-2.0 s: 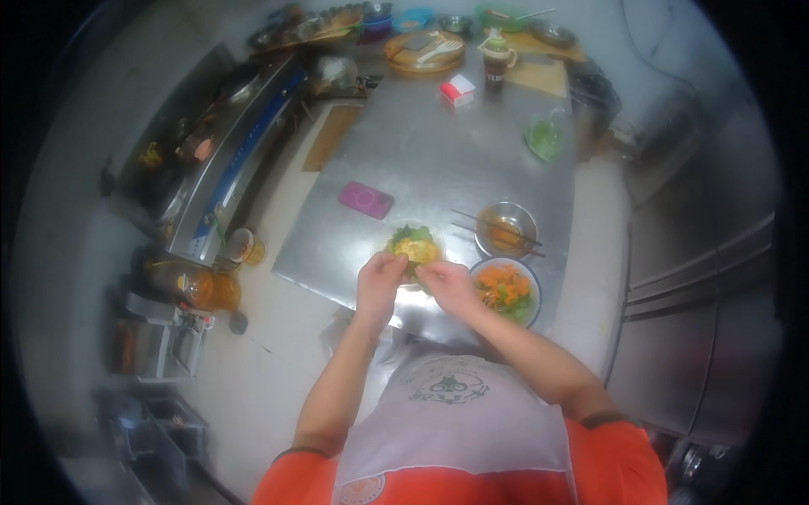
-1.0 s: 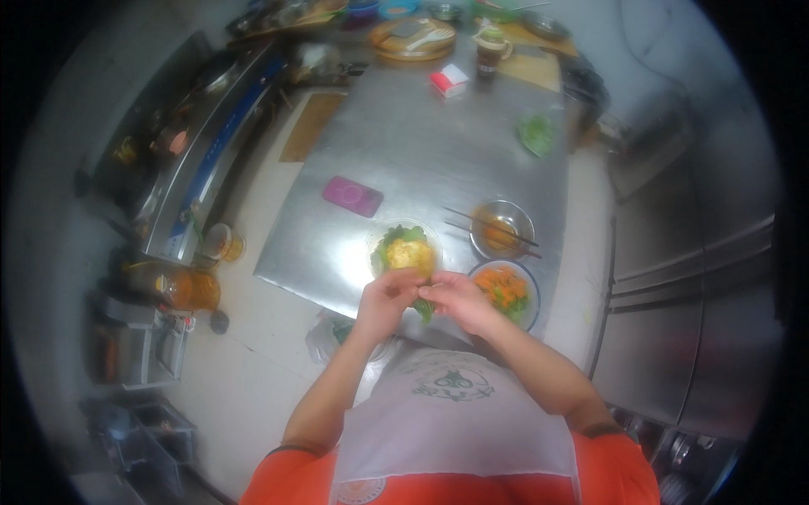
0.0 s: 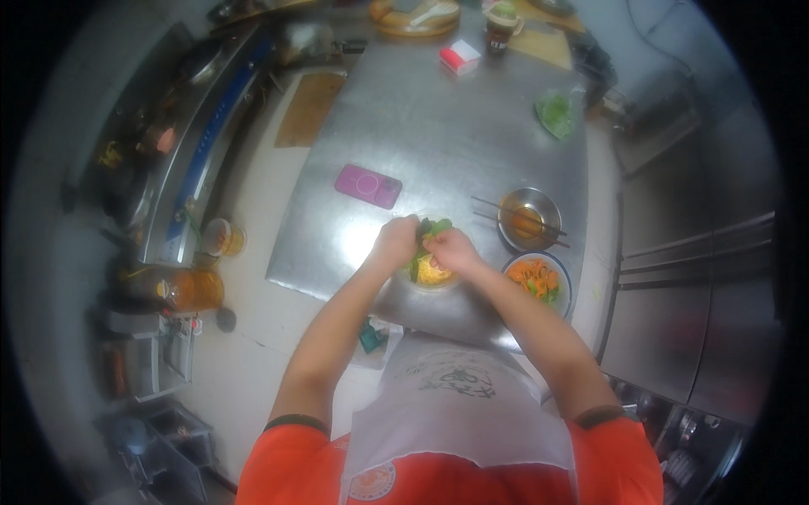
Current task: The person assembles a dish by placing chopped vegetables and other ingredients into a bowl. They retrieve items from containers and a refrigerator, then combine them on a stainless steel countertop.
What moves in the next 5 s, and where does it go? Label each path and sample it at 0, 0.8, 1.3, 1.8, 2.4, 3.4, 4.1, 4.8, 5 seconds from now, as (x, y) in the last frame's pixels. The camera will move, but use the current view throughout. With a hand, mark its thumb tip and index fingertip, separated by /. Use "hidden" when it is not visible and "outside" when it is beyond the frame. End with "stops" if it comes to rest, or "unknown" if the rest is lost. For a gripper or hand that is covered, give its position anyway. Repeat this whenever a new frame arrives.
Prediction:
dark green vegetable leaf: hidden hidden (426, 216) (460, 261) (572, 276) (577, 292) (552, 308) (475, 265) (432, 227)
left hand: (413, 243)/(415, 227) (415, 213)/(409, 218) (399, 210)/(400, 200) (418, 241)/(404, 217) (540, 273)/(536, 247) (545, 277)/(550, 250) (520, 295)/(530, 276) (452, 250)/(452, 233) (417, 218)/(418, 198)
right hand: (424, 244)/(430, 253) (439, 244)/(447, 242) (446, 240)/(447, 230) (461, 279)/(456, 284) (552, 274)/(543, 274) (553, 286)/(548, 274) (535, 281)/(529, 283) (472, 256)/(468, 255) (434, 219)/(430, 221)

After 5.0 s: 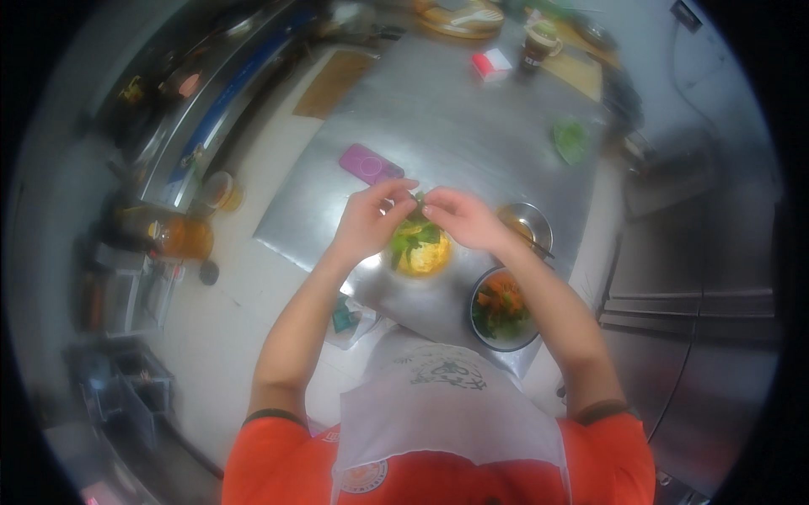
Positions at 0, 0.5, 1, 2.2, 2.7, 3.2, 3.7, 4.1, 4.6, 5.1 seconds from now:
dark green vegetable leaf: (418, 215) (415, 251) (415, 255) (404, 248) (419, 245) stops
small green vegetable leaf: hidden hidden hidden hidden (390, 236) (433, 297) (441, 303) (444, 298) (447, 292) (449, 294)
left hand: (408, 205)/(414, 186) (406, 281)/(418, 272) (408, 253)/(413, 239) (387, 232)/(377, 224) (384, 227)/(378, 214) (435, 288)/(432, 274) (439, 290)/(438, 287) (438, 293)/(439, 289) (439, 296)/(441, 282) (441, 293)/(437, 280)
right hand: (425, 210)/(421, 211) (433, 268)/(426, 265) (423, 279)/(419, 271) (404, 273)/(407, 251) (406, 262)/(404, 255) (439, 289)/(435, 283) (449, 291)/(443, 291) (448, 290)/(446, 293) (457, 282)/(448, 288) (457, 284)/(451, 292)

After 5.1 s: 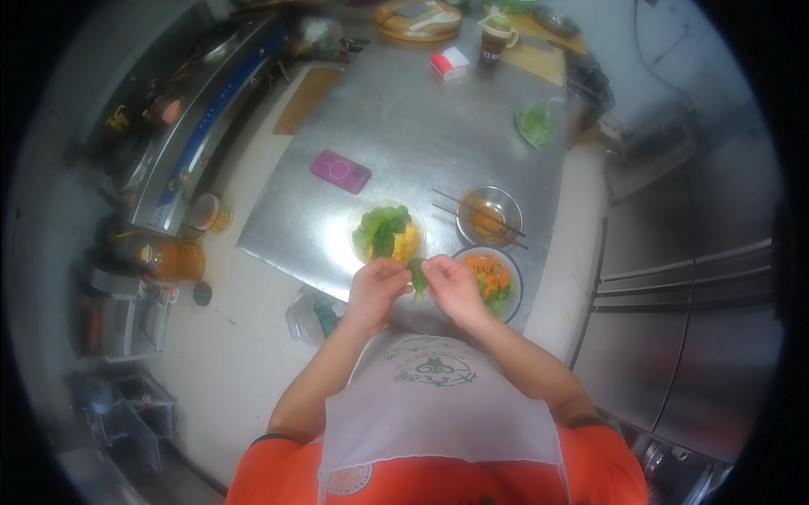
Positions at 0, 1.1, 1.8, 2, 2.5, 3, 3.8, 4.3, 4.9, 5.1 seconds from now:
clear plastic bowl of egg and greens: (388, 236) (388, 236) (388, 236) (388, 236) (388, 236) (392, 229) (661, 304) (682, 307) (687, 299) (693, 302)
small green vegetable leaf: (417, 276) (388, 226) (373, 249) (374, 249) (698, 293) stops
left hand: (408, 275)/(404, 263) (366, 222)/(368, 218) (353, 251)/(356, 251) (356, 257)/(365, 253) (348, 242)/(343, 227) (360, 236)/(359, 247) (635, 285)/(634, 287) (696, 184)/(693, 186) (740, 259)/(751, 258) (740, 328)/(744, 331)
right hand: (423, 265)/(420, 274) (383, 219)/(383, 219) (376, 261)/(378, 261) (379, 263)/(379, 260) (469, 294)/(469, 284) (535, 420)/(535, 416) (657, 320)/(643, 302) (666, 334)/(662, 322) (674, 327)/(669, 313) (682, 326)/(676, 306)

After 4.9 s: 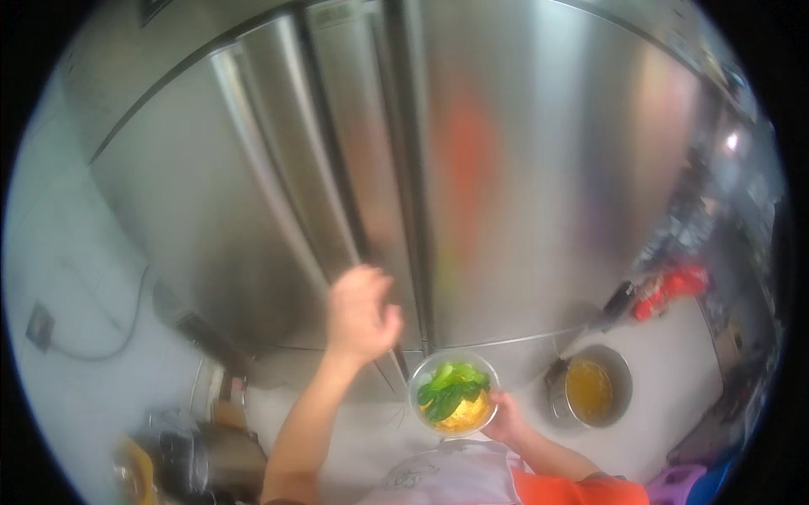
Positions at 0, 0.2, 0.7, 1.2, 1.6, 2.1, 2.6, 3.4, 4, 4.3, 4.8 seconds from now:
clear plastic bowl of egg and greens: (454, 393) (464, 399) (458, 435) (470, 412) (507, 409) (503, 383) (425, 386) (414, 407) (431, 411) (481, 404) (601, 393)
right-hinged steel refrigerator door: (550, 183) (611, 153) (612, 139) (750, 271) (700, 262) stops
left-hinged steel refrigerator door: (221, 215) (221, 215) (221, 215) (221, 215) (250, 176) (142, 329) (116, 365) (123, 366) (131, 374) (149, 363) (472, 147)
left hand: (383, 301)/(377, 278) (487, 284)/(491, 270) (564, 333)/(562, 319) (629, 482)/(658, 474) (422, 199)/(381, 185) (248, 435)/(242, 415) unknown
right hand: (488, 394)/(466, 382) (487, 388)/(460, 386) (480, 404)/(451, 406) (501, 428)/(478, 413) (533, 415)/(510, 400) (530, 393)/(506, 377) (475, 385)/(446, 376) (470, 400)/(444, 391) (482, 406)/(456, 392) (517, 404)/(491, 390) (580, 407)/(562, 390)

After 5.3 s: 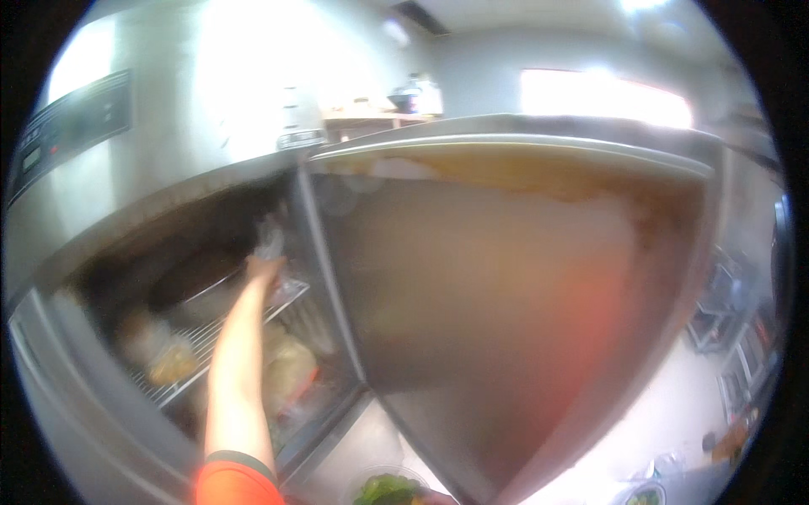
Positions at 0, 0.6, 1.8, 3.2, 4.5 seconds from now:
clear plastic bowl of egg and greens: (389, 495) outside hidden hidden hidden
plastic bag of sliced meat: (273, 265) (308, 402) hidden hidden hidden
left hand: (285, 258)/(270, 261) (257, 396)/(268, 388) unknown
right hand: (418, 499)/(405, 501) outside unknown

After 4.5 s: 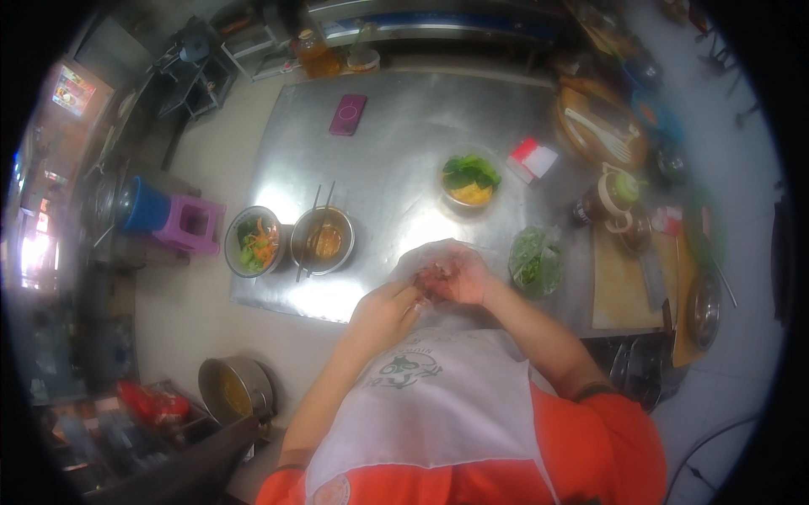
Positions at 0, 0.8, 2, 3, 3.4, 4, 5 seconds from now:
clear plastic bowl of egg and greens: (470, 181) (470, 181) (470, 181) (480, 224) stops
handful of meat slices: (432, 274) (469, 167) (467, 177) (467, 177) (483, 220) (489, 212) (482, 220)
left hand: (419, 306)/(418, 301) (420, 309)/(417, 304) (419, 304)/(416, 298) (413, 325)/(412, 317) (401, 326)/(399, 313) (401, 334)/(399, 319) (405, 327)/(401, 311)
right hand: (449, 246)/(431, 261) (478, 161)/(466, 162) (438, 243)/(433, 242) (498, 220)/(497, 206) (483, 207)/(480, 208) (483, 202)/(487, 200) (480, 216)/(488, 216)

